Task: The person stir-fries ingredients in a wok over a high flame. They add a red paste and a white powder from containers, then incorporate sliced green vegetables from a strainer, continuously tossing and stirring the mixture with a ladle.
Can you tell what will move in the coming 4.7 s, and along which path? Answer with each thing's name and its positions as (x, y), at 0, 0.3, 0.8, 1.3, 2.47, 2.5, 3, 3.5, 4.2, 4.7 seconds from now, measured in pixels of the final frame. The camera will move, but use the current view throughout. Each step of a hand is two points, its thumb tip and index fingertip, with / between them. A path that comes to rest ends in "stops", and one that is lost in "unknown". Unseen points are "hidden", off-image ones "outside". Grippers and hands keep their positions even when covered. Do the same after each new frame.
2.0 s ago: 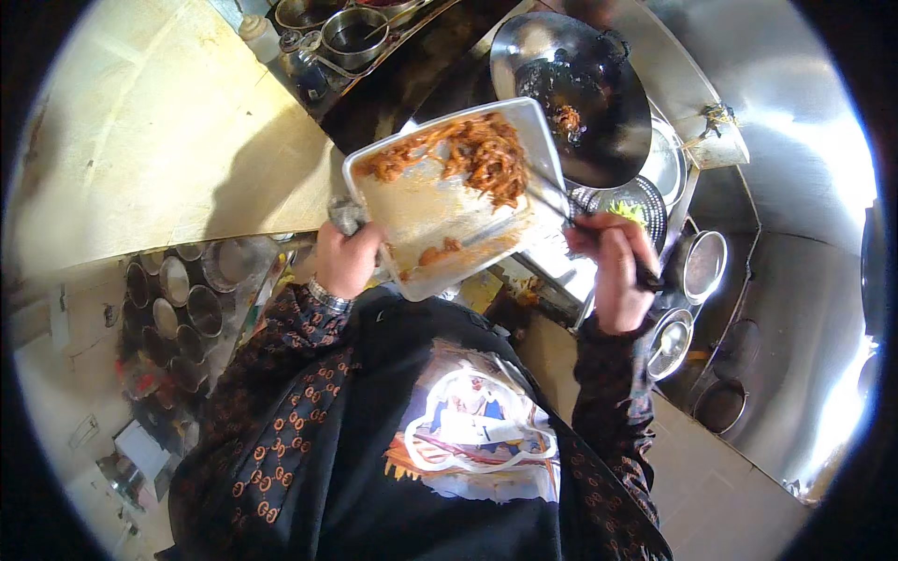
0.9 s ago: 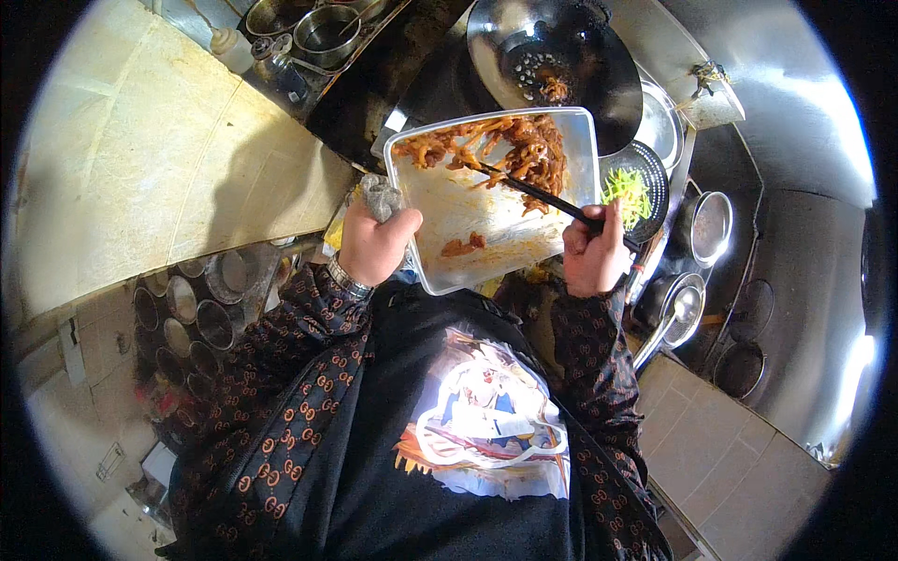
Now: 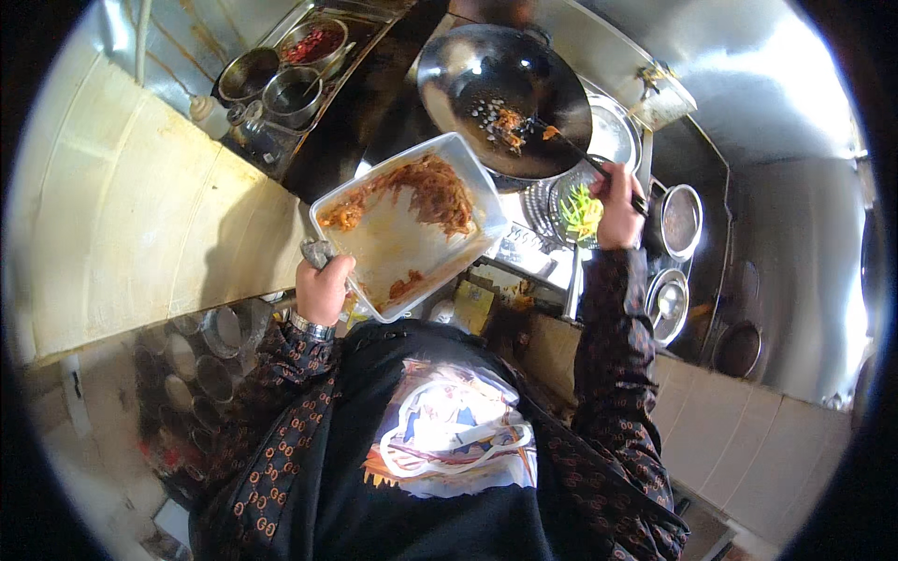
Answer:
clear plastic tub of marinated meat: (410, 224) (516, 241) (578, 505) (501, 531) hidden hidden hidden hidden hidden hidden
pair of black chopsticks: (589, 161) (562, 307) (553, 521) (491, 542) hidden hidden hidden hidden hidden hidden
grey cloth rag: (317, 254) (395, 235) (577, 456) (542, 424) (278, 296) (278, 296) hidden hidden hidden hidden
long steel ladle with wooden grip: (662, 311) (662, 311) (662, 311) (662, 311) (665, 356) (669, 360) (578, 210) (526, 182) (526, 148) (522, 142)
portion of meat strips: (507, 126) (507, 126) (507, 126) (507, 126) (507, 126) (507, 126) (507, 126) (464, 134) (470, 137) (463, 131)
left hand: (346, 256)/(346, 267) (428, 257)/(426, 258) (565, 476)/(571, 471) (531, 438)/(525, 434) (299, 299)/(288, 293) (291, 307)/(281, 301) (295, 354)/(289, 355) (303, 390)/(299, 393) (302, 378)/(296, 381) (297, 383)/(291, 385)
right hand: (621, 170)/(603, 174) (591, 332)/(584, 336) (523, 514)/(516, 501) (466, 545)/(463, 542) (663, 440)/(649, 437) (665, 441)/(652, 440) (584, 402)/(599, 355) (572, 327)/(565, 283) (549, 267)/(546, 230) (545, 260)/(541, 223)

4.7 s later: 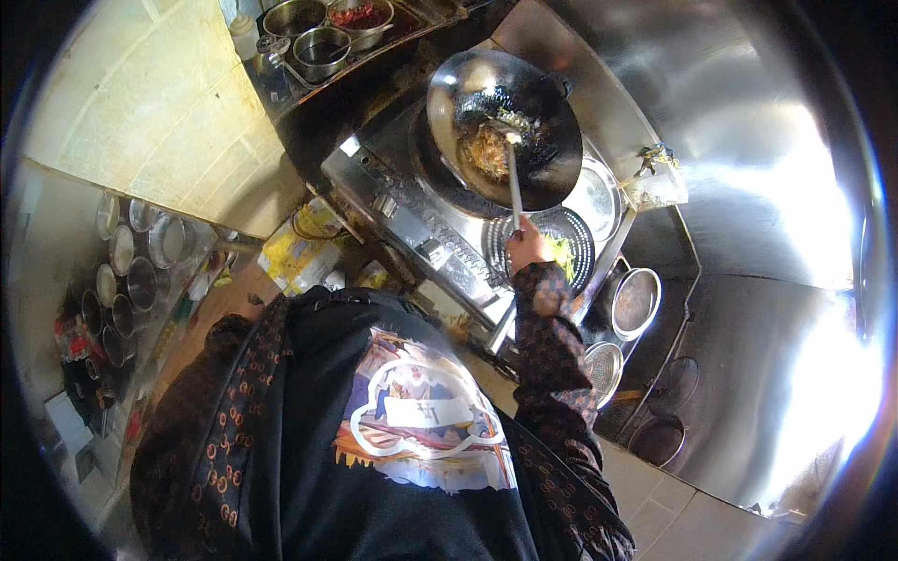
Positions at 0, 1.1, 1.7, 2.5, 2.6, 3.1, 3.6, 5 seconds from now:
long steel ladle with wooden grip: (512, 175) (498, 190) (514, 194) (500, 167) (497, 171) (492, 163) (528, 159) (503, 168)
portion of meat strips: (485, 149) (483, 137) (478, 133) (490, 131) (492, 129) (496, 127) (501, 135) (481, 128)
left hand: (262, 300)/(254, 302) (268, 291)/(266, 300) (267, 261)/(256, 265) (268, 269)/(252, 257) (268, 269)/(252, 253) (270, 269)/(252, 247) (269, 267)/(258, 250) (270, 272)/(262, 252)
right hand: (516, 240)/(519, 218) (510, 244)/(503, 243) (523, 270)/(527, 254) (483, 218)/(489, 205) (503, 237)/(499, 225) (493, 234)/(494, 220) (522, 227)/(531, 201) (514, 243)/(514, 224)

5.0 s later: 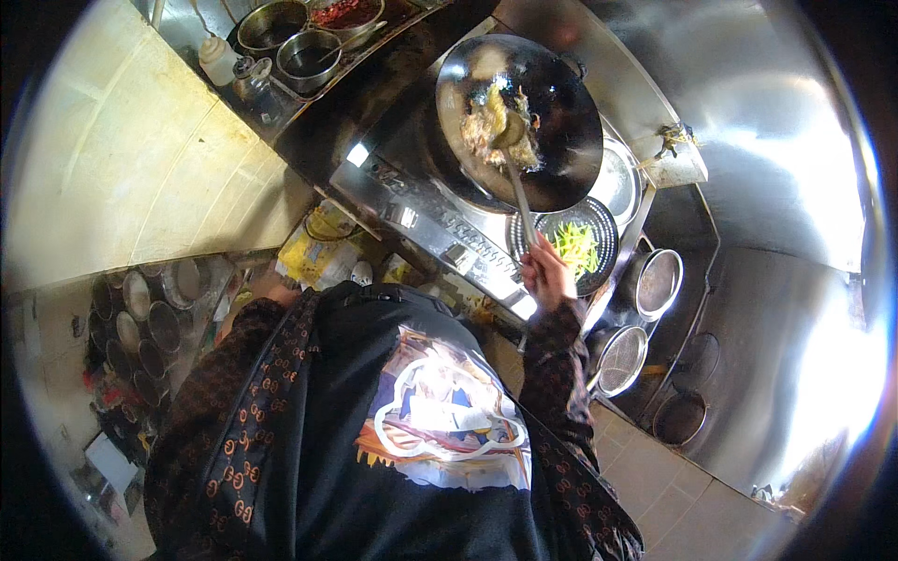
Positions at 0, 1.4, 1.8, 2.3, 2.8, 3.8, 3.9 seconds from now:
right hand: (534, 251)/(534, 230) (524, 241)/(514, 225) (518, 236)/(518, 223) (523, 235)/(514, 223) (523, 238)/(515, 227) (522, 254)/(516, 244) (533, 258)/(523, 254)

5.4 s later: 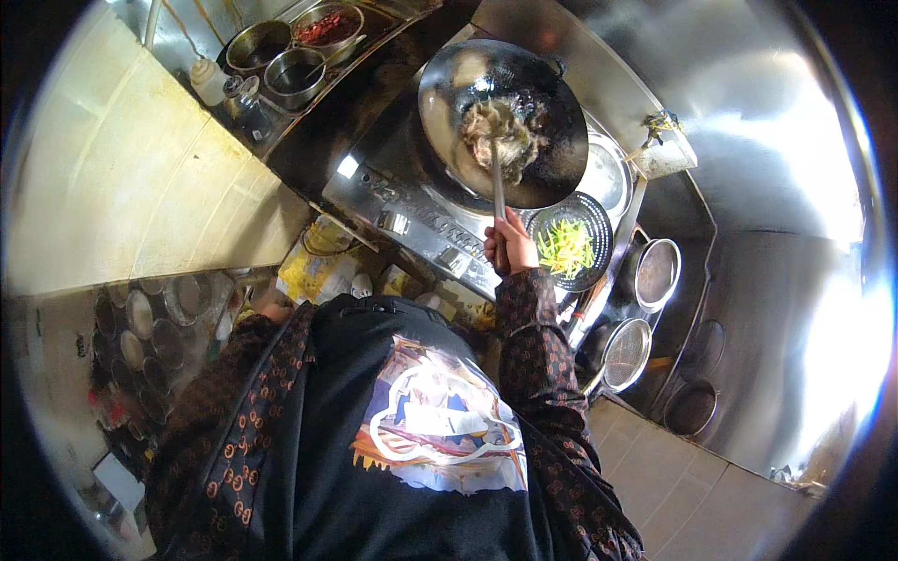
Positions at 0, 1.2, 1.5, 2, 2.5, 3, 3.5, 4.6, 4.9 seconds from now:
long steel ladle with wooden grip: (497, 178) (529, 201) (495, 173) (494, 179) (498, 185) (561, 185) (547, 199) (575, 220) (561, 215)
left hand: (295, 309)/(292, 302) (305, 320)/(302, 314) (299, 315)/(296, 314) (299, 299)/(289, 294) (300, 300)/(290, 290) (307, 306)/(305, 304) (323, 285)/(314, 290) (324, 291)/(322, 291) (329, 302)/(323, 300)
right hand: (499, 222)/(501, 207) (551, 265)/(550, 248) (503, 228)/(504, 214) (503, 234)/(505, 220) (517, 232)/(508, 223) (561, 280)/(575, 251) (546, 296)/(559, 268) (572, 335)/(585, 306) (563, 310)/(572, 284)

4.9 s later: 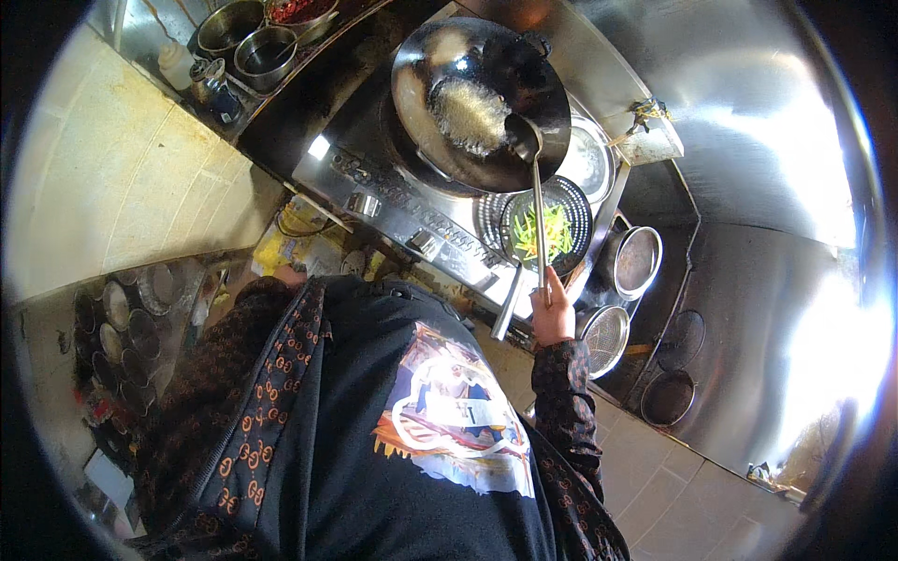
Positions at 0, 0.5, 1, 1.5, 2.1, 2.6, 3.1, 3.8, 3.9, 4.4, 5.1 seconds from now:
grey cloth rag: hidden hidden hidden hidden hidden hidden hidden (423, 179) (425, 179) (400, 175) (352, 165)
long steel ladle with wooden grip: (537, 199) (531, 242) (547, 265) (558, 247) (557, 266) (565, 261) (516, 186) (524, 187) (523, 189) (503, 201) (467, 200)
black wok: (480, 105) (480, 105) (480, 105) (480, 105) (480, 105) (480, 105) (480, 105) (480, 105) (479, 105) (463, 107) (463, 132)
portion of meat strips: (470, 115) (470, 115) (470, 115) (470, 115) (470, 115) (470, 115) (470, 115) (483, 109) (483, 111) (468, 126) (495, 163)
left hand: (302, 285)/(296, 283) (299, 278)/(292, 276) (300, 280)/(294, 273) (304, 281)/(294, 279) (300, 283)/(298, 284) (302, 275)/(297, 275) (300, 272)/(293, 274) (421, 148)/(424, 173) (426, 150)/(427, 173) (407, 153)/(413, 166) (364, 147)/(367, 154)
right hand: (538, 296)/(548, 270) (524, 356)/(537, 326) (541, 385)/(557, 353) (565, 368)/(577, 334) (571, 374)/(578, 344) (556, 378)/(573, 345) (504, 299)/(519, 267) (490, 277)/(513, 254) (487, 284)/(510, 262) (475, 308)/(495, 276) (465, 322)/(479, 293)

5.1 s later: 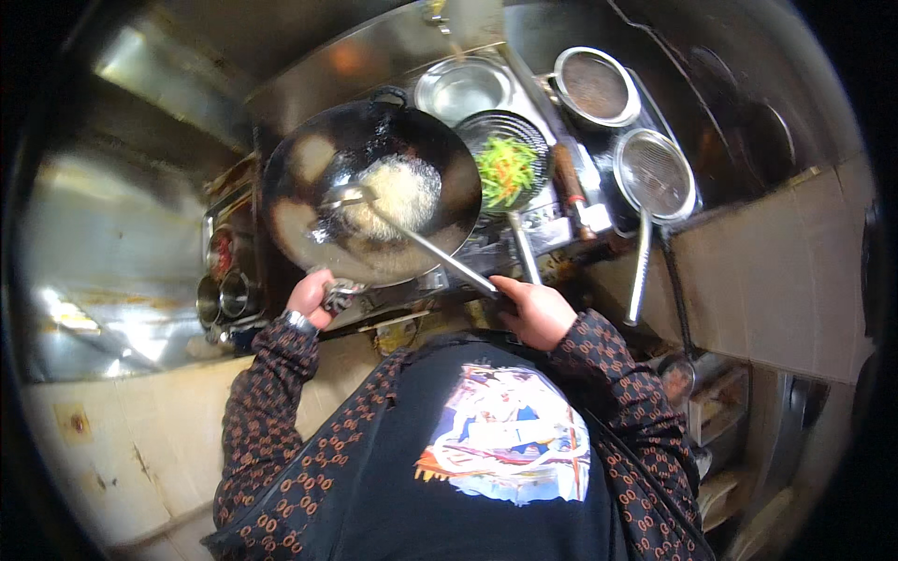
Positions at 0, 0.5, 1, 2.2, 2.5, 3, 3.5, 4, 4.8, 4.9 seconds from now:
grey cloth rag: (341, 295) (383, 240) (408, 126) (379, 223) (421, 295) (448, 323) (429, 261) (376, 560) outside outside
long steel ladle with wooden grip: (410, 238) (481, 209) (491, 148) (507, 197) (559, 209) (515, 218) (406, 233) (350, 552) outside outside
black wok: (372, 194) (491, 160) (516, 110) (494, 161) (465, 213) (442, 220) (420, 252) (420, 252) hidden hidden
portion of meat strips: (393, 196) (562, 175) (631, 179) (680, 234) (680, 234) (680, 234) hidden hidden hidden hidden
left hand: (334, 277)/(341, 278) (380, 217)/(397, 220) (429, 95)/(437, 114) (383, 198)/(399, 204) (414, 281)/(423, 289) (442, 309)/(446, 316) (419, 251)/(439, 260) outside/(388, 555) outside outside
right hand: (507, 312)/(495, 281) (541, 318)/(548, 301) (509, 264)/(518, 251) (556, 295)/(563, 287) (595, 314)/(606, 303) (584, 309)/(591, 296) (441, 361)/(434, 354) (375, 428)/(375, 421) (284, 493)/(281, 491) (288, 494)/(286, 492)

